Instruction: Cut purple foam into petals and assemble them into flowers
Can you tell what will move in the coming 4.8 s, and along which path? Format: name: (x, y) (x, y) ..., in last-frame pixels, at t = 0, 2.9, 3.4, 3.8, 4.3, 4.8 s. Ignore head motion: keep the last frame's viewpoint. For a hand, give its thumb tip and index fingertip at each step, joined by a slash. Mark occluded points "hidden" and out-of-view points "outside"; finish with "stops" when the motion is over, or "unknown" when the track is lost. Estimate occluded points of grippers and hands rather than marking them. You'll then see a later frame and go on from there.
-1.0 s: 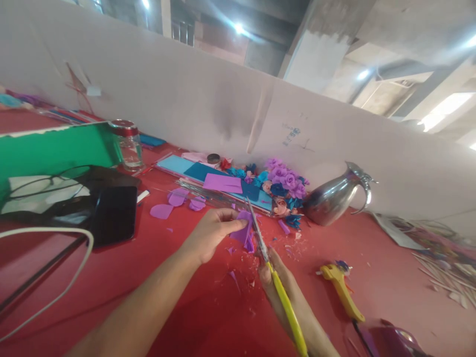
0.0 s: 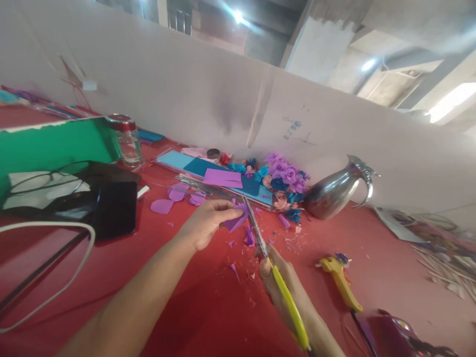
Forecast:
yellow and red handled scissors: (269, 262) (288, 242) (281, 240) (279, 244) (282, 250) (282, 250)
folded purple foam piece: (237, 217) (250, 230) (250, 232) (251, 234) (252, 237) (258, 229)
purple foam offcut: (249, 238) (253, 242) (159, 314) hidden hidden hidden
left hand: (244, 212)/(239, 215) (257, 241)/(255, 243) (146, 318)/(162, 318) unknown
right hand: (260, 260)/(259, 268) (281, 238)/(285, 238) (275, 239)/(280, 239) (282, 253)/(284, 247) (272, 236)/(267, 231) (267, 237)/(264, 240)

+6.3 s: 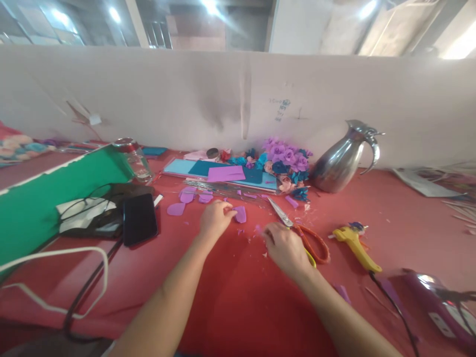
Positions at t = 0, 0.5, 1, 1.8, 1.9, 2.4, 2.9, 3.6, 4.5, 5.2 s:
folded purple foam piece: (240, 214) (240, 208) (239, 208) (237, 208) (237, 208) (230, 202) (208, 198) (237, 207) (240, 204) (241, 204)
left hand: (234, 213)/(233, 209) (235, 218)/(237, 220) (210, 203)/(213, 197) (203, 200)/(206, 201) (203, 200)/(206, 201) (200, 203)/(204, 197) (200, 205)/(203, 196) (205, 198)/(210, 191) (232, 213)/(240, 211) (235, 213)/(241, 211)
right hand: (269, 234)/(265, 237) (268, 232)/(261, 231) (265, 235)/(258, 234) (237, 218)/(232, 214) (237, 218)/(233, 214) (228, 205)/(224, 201) (214, 196)/(209, 198) (247, 205)/(242, 205) (250, 215)/(246, 211) (246, 215)/(248, 206)

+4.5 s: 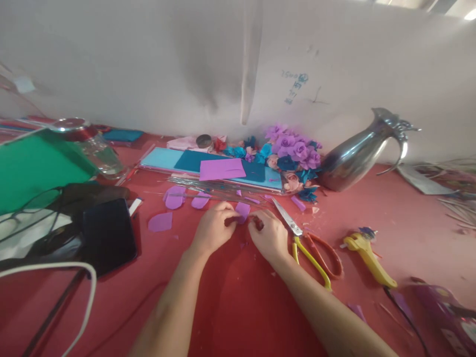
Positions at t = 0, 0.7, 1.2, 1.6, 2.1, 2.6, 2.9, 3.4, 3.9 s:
folded purple foam piece: (242, 210) (244, 210) (244, 209) (244, 210) (243, 211) (237, 213) (231, 208) stops
small purple foam petal: hidden hidden hidden hidden hidden (220, 200) (214, 198) (207, 191) (200, 184)
left hand: (233, 221)/(242, 218) (236, 221)/(243, 219) (236, 218)/(241, 221) (238, 220)/(242, 224) (230, 217)/(240, 212) (216, 203)/(220, 202) (211, 202)/(214, 201) (225, 220)/(233, 220) (224, 220)/(231, 217)
right hand: (255, 223)/(249, 218) (249, 224)/(250, 210) (250, 223)/(252, 206) (249, 223)/(251, 206) (249, 225)/(244, 213) (242, 224)/(238, 218) (236, 221)/(232, 214) (246, 201)/(243, 200) (243, 204)/(240, 202)

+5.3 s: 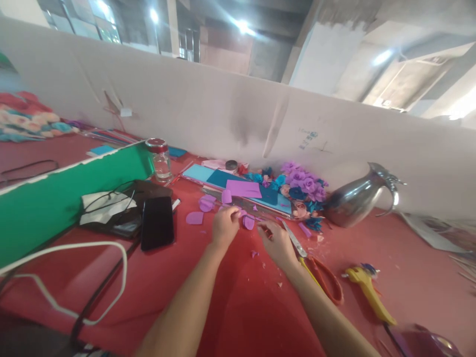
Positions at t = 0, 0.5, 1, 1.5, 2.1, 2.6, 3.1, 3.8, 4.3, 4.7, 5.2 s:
large purple foam petal: (195, 217) (195, 217) (195, 217) (195, 217) (195, 217) (195, 217) (195, 217) (198, 215) (209, 218) stops
small purple foam petal: (239, 214) (271, 237) (272, 244) (262, 231) (256, 223) (246, 216) hidden hidden hidden hidden hidden
left hand: (238, 214)/(242, 214) (265, 238)/(275, 240) (276, 242)/(271, 244) (262, 228)/(258, 228) (255, 226)/(250, 220) (246, 218)/(243, 215) (246, 222)/(250, 222) (188, 213)/(192, 206) (205, 222)/(204, 220) (240, 229)/(245, 229) (254, 208)/(258, 211)
right hand: (260, 228)/(256, 228) (277, 234)/(272, 241) (274, 232)/(272, 238) (292, 219)/(290, 214) (274, 242)/(269, 239) (280, 249)/(273, 247) (272, 222)/(269, 219) (268, 235)/(265, 230) (327, 287)/(319, 278) (321, 287)/(313, 276) (324, 287)/(314, 274)

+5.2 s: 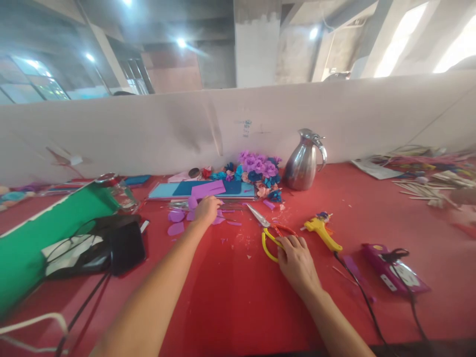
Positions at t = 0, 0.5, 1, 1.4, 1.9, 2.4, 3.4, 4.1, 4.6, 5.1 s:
left hand: (218, 206)/(223, 207) (222, 209)/(229, 211) (220, 207)/(227, 206) (220, 219)/(228, 219) (209, 205)/(216, 204) (219, 200)/(223, 203) (227, 202)/(231, 205) (223, 214)/(226, 218) (226, 215)/(229, 218) (188, 205)/(190, 206)
right hand: (284, 248)/(275, 241) (284, 247)/(277, 242) (284, 249)/(277, 243) (283, 249)/(278, 243) (284, 250)/(277, 244) (284, 249)/(277, 243) (283, 249)/(277, 243) (284, 250)/(277, 243) (283, 250)/(277, 244) (240, 234)/(236, 224)

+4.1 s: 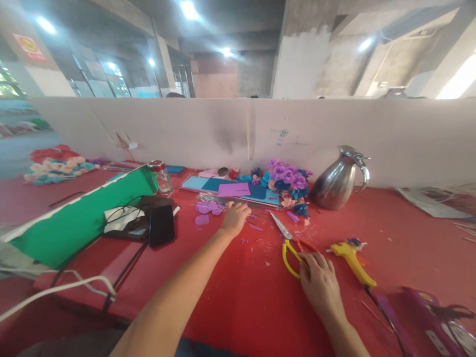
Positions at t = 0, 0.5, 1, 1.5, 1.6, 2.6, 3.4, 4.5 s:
yellow and red handled scissors: (289, 238) (289, 238) (289, 238) (289, 238) (289, 238) (289, 238) (299, 242) (282, 227)
folded purple foam piece: (240, 217) (240, 217) (240, 217) hidden hidden (251, 236) (248, 231) (254, 235)
large purple foam petal: (202, 219) (202, 219) hidden hidden hidden (203, 250) (200, 244) (200, 244)
stack of purple foam petals: (203, 207) (203, 207) (203, 206) (203, 205) (202, 206) (217, 227) (209, 227) (209, 227)
stack of small purple foam petals: (216, 210) (216, 210) (216, 210) (217, 211) (217, 212) (225, 230) (222, 228) (222, 228)
bunch of thin metal wires: (233, 203) (234, 204) (233, 203) (230, 202) (229, 203) (234, 220) stops
left hand: (247, 214)/(249, 218) (249, 216)/(252, 219) (217, 198)/(218, 200) (205, 217)/(215, 203) (206, 218)/(216, 204) (204, 229)/(215, 213) (248, 253)/(258, 236) (254, 215)/(252, 213)
right hand: (305, 265)/(299, 256) (305, 264)/(298, 257) (263, 237)/(260, 227) (220, 217)/(220, 208) (221, 218)/(220, 209) (258, 231)/(255, 221) (305, 260)/(307, 245) (270, 241)/(273, 234)

